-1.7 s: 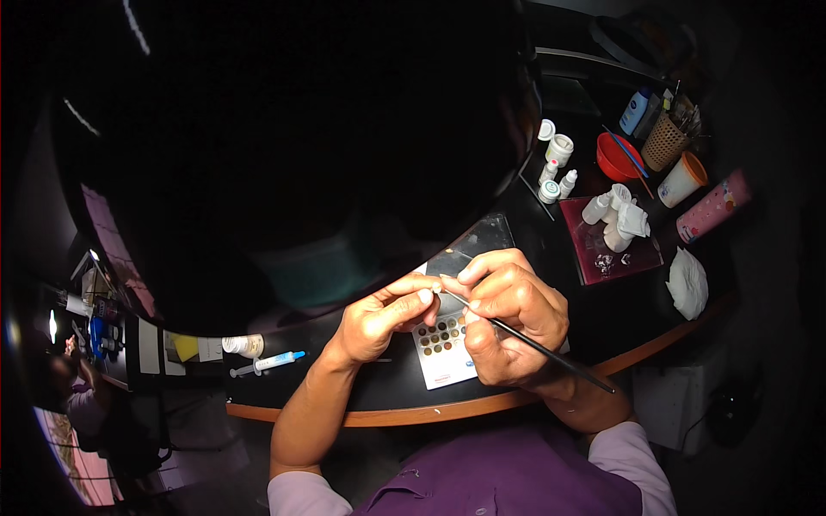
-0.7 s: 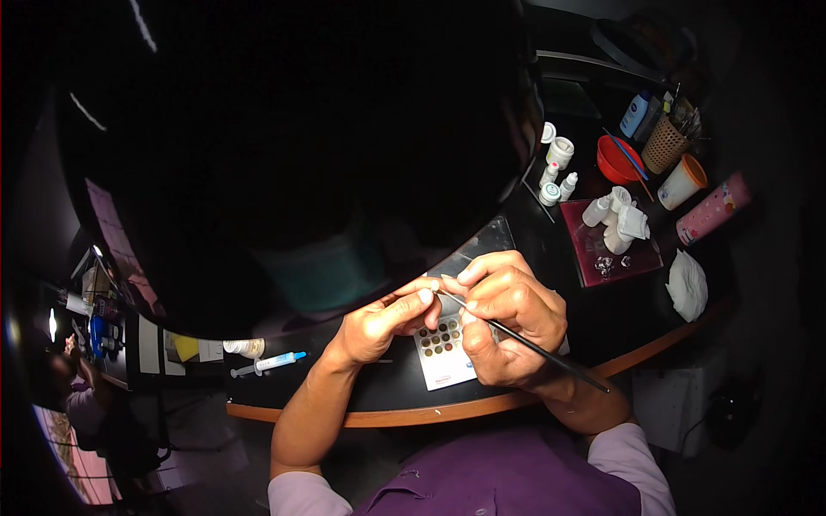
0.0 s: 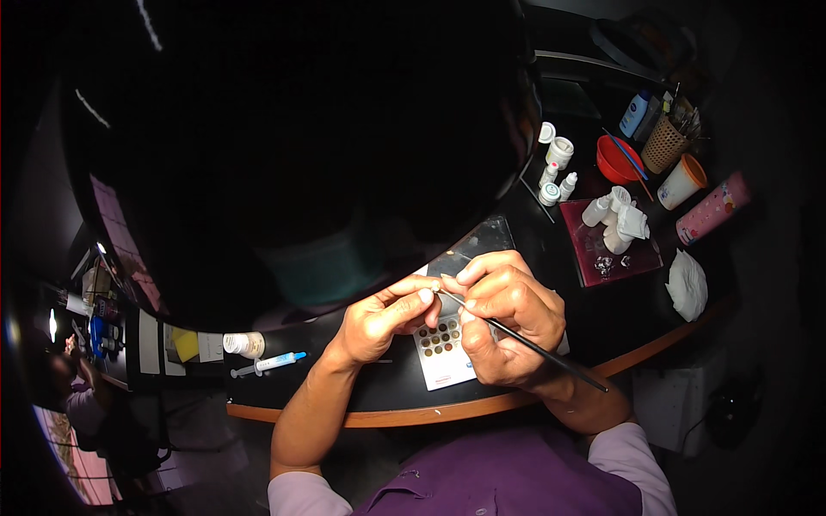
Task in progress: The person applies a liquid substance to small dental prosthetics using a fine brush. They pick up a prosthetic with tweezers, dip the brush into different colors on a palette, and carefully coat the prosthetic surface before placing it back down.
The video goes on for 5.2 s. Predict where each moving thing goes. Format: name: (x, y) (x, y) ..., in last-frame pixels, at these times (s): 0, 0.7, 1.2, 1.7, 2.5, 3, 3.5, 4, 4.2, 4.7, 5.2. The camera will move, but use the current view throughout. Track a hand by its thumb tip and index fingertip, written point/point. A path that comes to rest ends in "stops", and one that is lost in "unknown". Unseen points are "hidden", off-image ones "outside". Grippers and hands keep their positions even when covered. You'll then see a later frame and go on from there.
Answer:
fine black-handled brush: (523, 339) (522, 337) (521, 337) (522, 339) (527, 344) (496, 362) (537, 342) (525, 339) stops
right hand: (470, 307)/(479, 307) (473, 306)/(482, 307) (471, 307)/(480, 307) (475, 309)/(482, 310) (474, 311)/(482, 310) (452, 329)/(449, 328) (485, 317)/(491, 315) (475, 310)/(484, 311) stops

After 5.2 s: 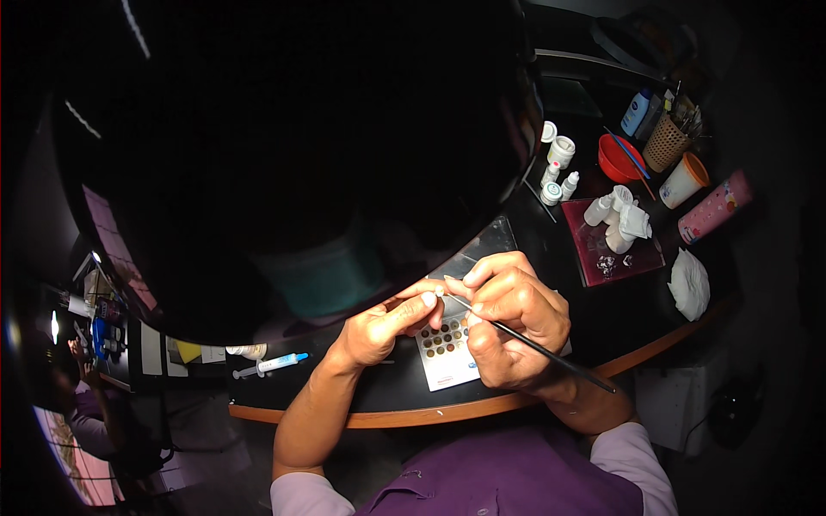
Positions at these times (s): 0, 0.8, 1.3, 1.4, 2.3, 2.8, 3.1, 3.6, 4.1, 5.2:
left hand: (431, 290)/(456, 285) (427, 286)/(454, 284) (432, 294)/(455, 285) (431, 293)/(455, 284) (426, 290)/(454, 283) (431, 283)/(458, 284) (438, 281)/(461, 283) (450, 288)/(470, 277) (448, 291)/(467, 289) (441, 293)/(464, 293)
right hand: (476, 310)/(485, 309) (474, 310)/(484, 308) (480, 321)/(491, 316) (482, 318)/(492, 316) (480, 314)/(487, 312) (477, 305)/(484, 303) (480, 298)/(484, 292) (492, 302)/(501, 298) (485, 309)/(494, 303) (479, 311)/(493, 308)

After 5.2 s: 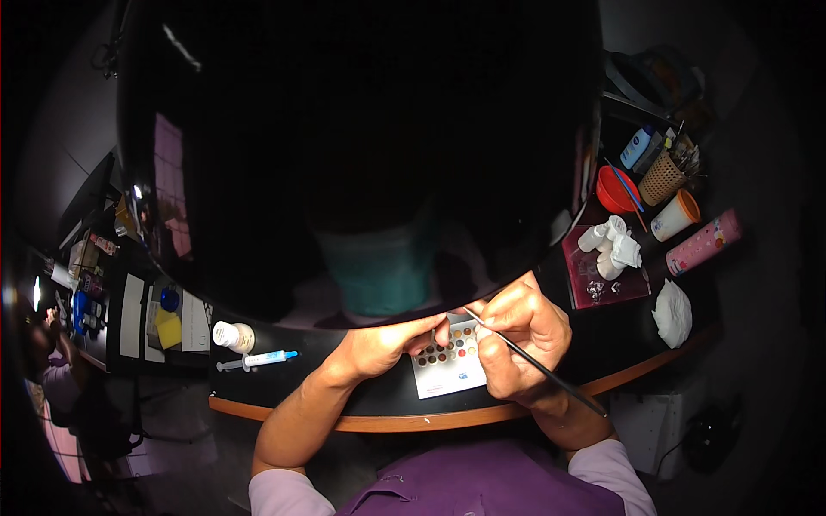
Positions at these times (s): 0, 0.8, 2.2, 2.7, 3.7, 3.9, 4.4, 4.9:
fine black-handled brush: (529, 357) (554, 312) (551, 320) (554, 326) (543, 335) (529, 350) stops
right hand: (479, 322)/(493, 320) (474, 305)/(485, 298) (466, 307)/(480, 301) (478, 310)/(486, 308) (479, 311)/(485, 306) (480, 319)/(483, 311) stops

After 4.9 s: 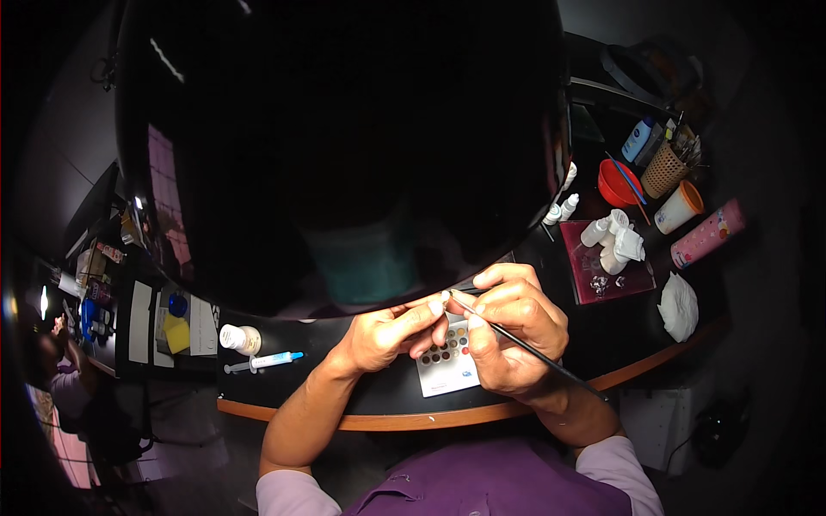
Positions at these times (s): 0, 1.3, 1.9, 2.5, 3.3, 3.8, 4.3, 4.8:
fine black-handled brush: (529, 348) (529, 346) (535, 356) (534, 358) (520, 341) (526, 346) (532, 335) (528, 329)
right hand: (476, 316)/(483, 312) (476, 316)/(481, 311) (485, 321)/(495, 317) (479, 323)/(495, 324) (475, 307)/(486, 303) (481, 316)/(491, 309) (492, 310)/(505, 304) (490, 308)/(502, 301)

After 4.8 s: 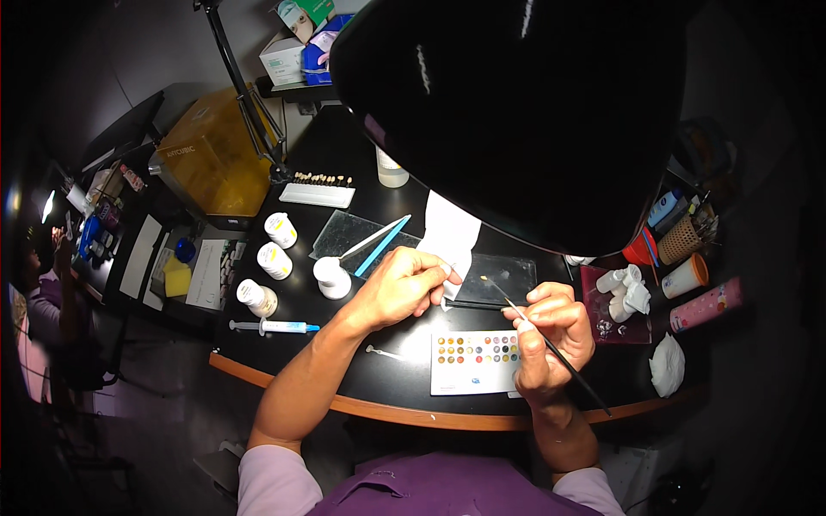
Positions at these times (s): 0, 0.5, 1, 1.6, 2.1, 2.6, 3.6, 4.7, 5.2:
fine black-handled brush: (551, 346) (559, 372) (508, 392) (510, 369) (512, 367) (533, 373) (516, 373) (517, 370) (500, 380)
small tooth-shaped dental prosthetic: hidden (471, 276) (474, 264) (478, 266) (478, 265) (471, 297) hidden hidden hidden
left hand: (446, 265)/(457, 280) (459, 276)/(468, 283) (462, 266)/(472, 270) (463, 269)/(472, 271) (462, 267)/(468, 271) (462, 293)/(483, 290) (461, 302)/(475, 298) (467, 292)/(484, 294) (467, 289)/(482, 292)
right hand: (522, 321)/(535, 317) (527, 341)/(534, 336) (485, 371)/(485, 364) (482, 352)/(480, 346) (484, 351)/(483, 345) (505, 334)/(518, 335) (490, 332)/(507, 337) (492, 331)/(507, 334) (472, 347)/(479, 348)

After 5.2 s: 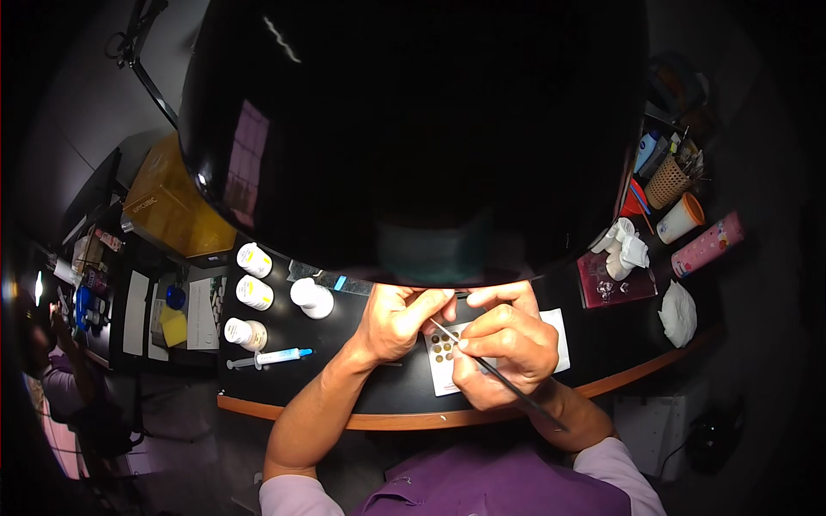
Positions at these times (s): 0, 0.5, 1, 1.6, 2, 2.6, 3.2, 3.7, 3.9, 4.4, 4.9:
fine black-handled brush: (498, 374) (518, 362) (520, 362) (521, 358) (529, 354) (527, 351) (527, 352) (526, 352) (524, 351) (528, 363) (535, 358)
left hand: (446, 283)/(464, 281) (444, 293)/(463, 286) (445, 292)/(462, 283) (446, 289)/(464, 285) (451, 287)/(469, 292) stops
right hand: (463, 344)/(468, 346) (483, 328)/(499, 328) (486, 324)/(502, 326) (485, 323)/(502, 323) (489, 317)/(504, 317) (487, 312)/(502, 312) (488, 314)/(503, 314) (487, 313)/(501, 313) (485, 314)/(500, 314) (491, 335)/(504, 330) (498, 326)/(511, 326)

